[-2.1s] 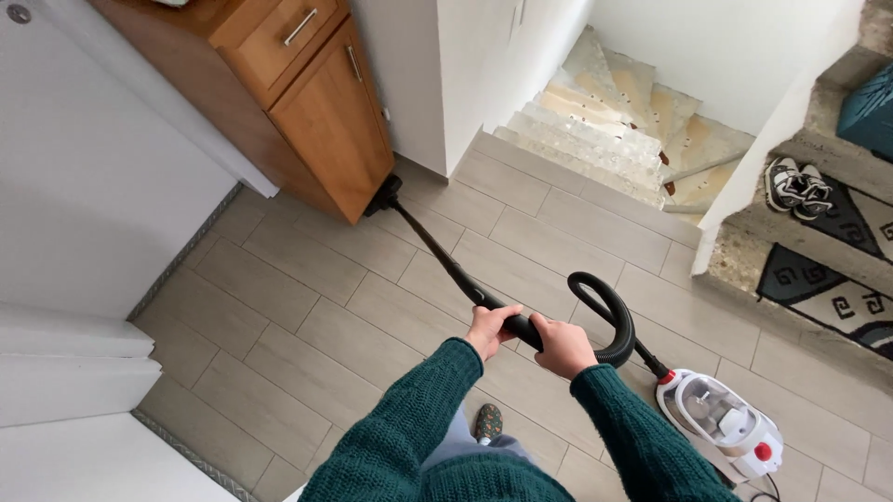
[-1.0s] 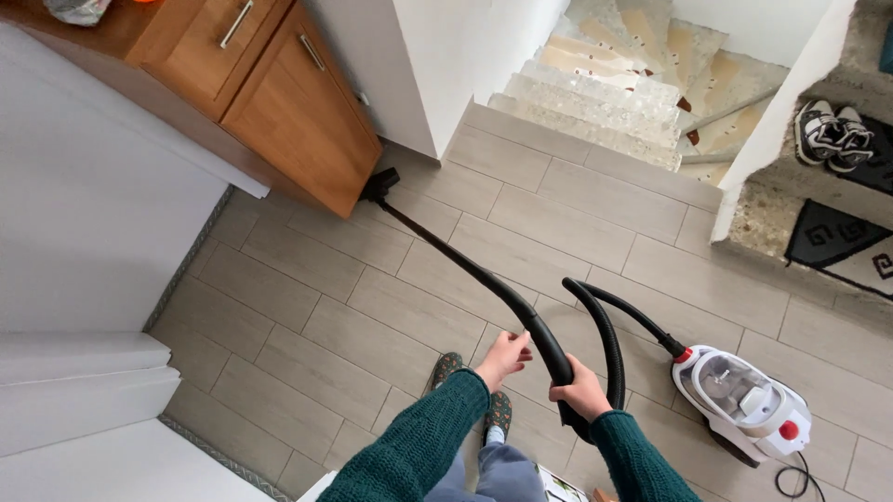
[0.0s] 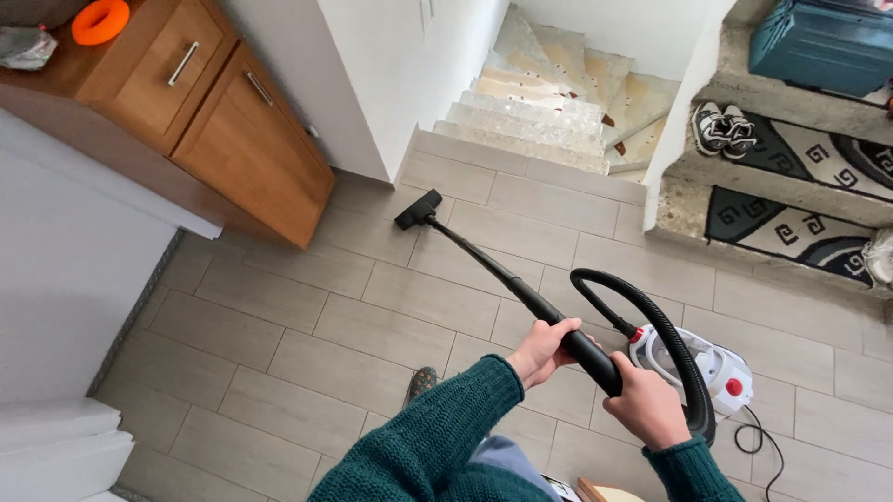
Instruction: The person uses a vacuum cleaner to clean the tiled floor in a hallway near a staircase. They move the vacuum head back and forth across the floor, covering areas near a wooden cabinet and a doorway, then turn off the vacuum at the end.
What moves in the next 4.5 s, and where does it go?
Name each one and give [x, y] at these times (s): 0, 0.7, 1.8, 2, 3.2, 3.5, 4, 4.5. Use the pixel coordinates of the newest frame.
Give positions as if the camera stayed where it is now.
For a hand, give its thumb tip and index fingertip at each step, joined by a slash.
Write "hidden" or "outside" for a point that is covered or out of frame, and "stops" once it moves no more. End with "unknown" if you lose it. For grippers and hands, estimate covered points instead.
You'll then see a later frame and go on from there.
black vacuum wand with hose and floor head: [523, 290] [469, 236] [590, 276] [596, 287] [562, 363] [565, 332] [599, 315] [668, 305]
left hand: [578, 318]/[575, 327] [497, 243]/[493, 256] [610, 330]/[591, 322] [607, 335]/[590, 323] [544, 423]/[541, 397] [545, 365]/[545, 346] [559, 345]/[567, 327] [614, 327]/[624, 313]
right hand: [615, 402]/[610, 371] [547, 280]/[534, 264] [607, 405]/[617, 391] [587, 406]/[599, 398] [474, 458]/[499, 473] [468, 379]/[493, 393] [482, 313]/[502, 325] [551, 280]/[570, 294]

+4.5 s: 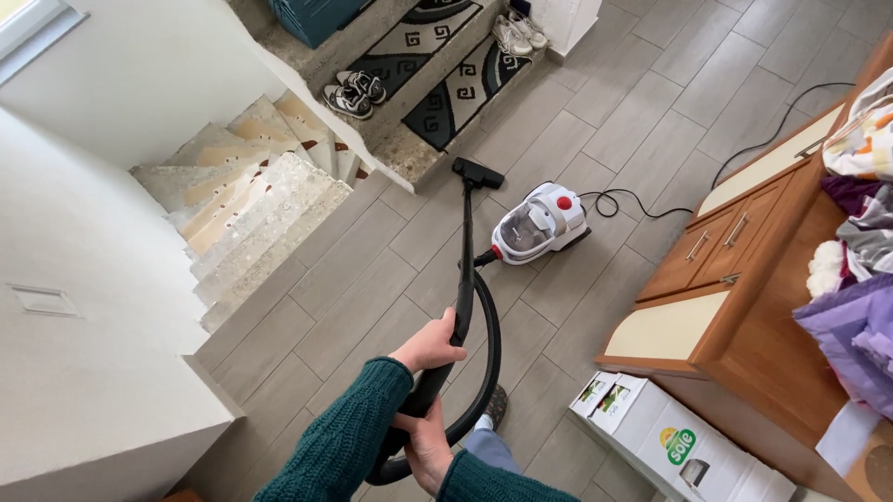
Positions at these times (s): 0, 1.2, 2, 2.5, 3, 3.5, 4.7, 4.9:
black vacuum wand with hose and floor head: [465, 296] [498, 133] [561, 107] [601, 56] [608, 52] [589, 80] [505, 139] [518, 143]
left hand: [464, 354]/[456, 333] [474, 160]/[467, 155] [464, 191]/[466, 192] [538, 147]/[531, 131] [612, 78]/[600, 71] [561, 96]/[573, 104] [475, 157]/[488, 144] [485, 162]/[499, 149]
right hand: [387, 415]/[415, 380] [449, 183]/[467, 175] [540, 166]/[570, 153] [645, 114]/[644, 104] [699, 55]/[684, 46] [628, 146]/[617, 131] [503, 288]/[538, 293] [470, 292]/[494, 292]

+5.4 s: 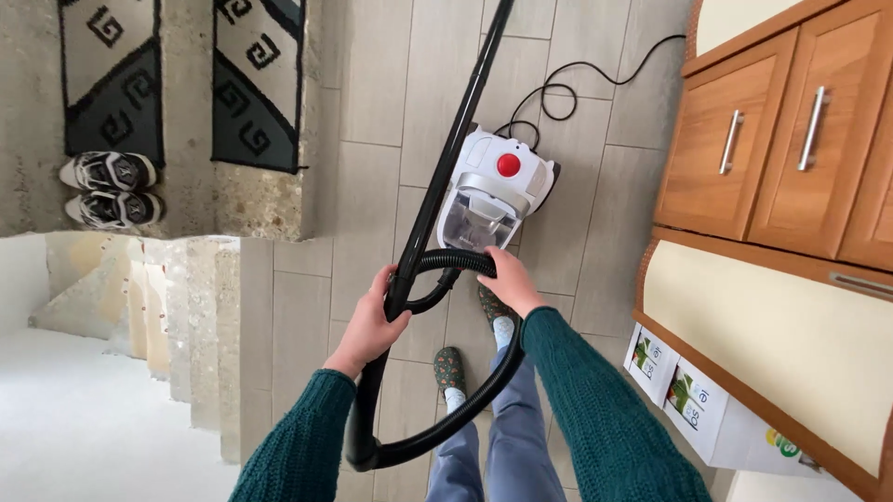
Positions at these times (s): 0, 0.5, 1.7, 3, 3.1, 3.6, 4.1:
black vacuum wand with hose and floor head: [416, 244] [407, 227] [389, 219] [388, 198] stops
left hand: [407, 314]/[395, 267] [405, 290]/[392, 257] [388, 277]/[365, 258] [436, 249]/[426, 247] [439, 250]/[429, 247] [446, 243]/[436, 237] [472, 240]/[455, 223]
right hand: [478, 276]/[484, 250] [425, 260]/[431, 241] [524, 197]/[535, 182] [520, 173]/[506, 159] [520, 173]/[504, 163] [548, 183]/[545, 168] [527, 194]/[535, 183]

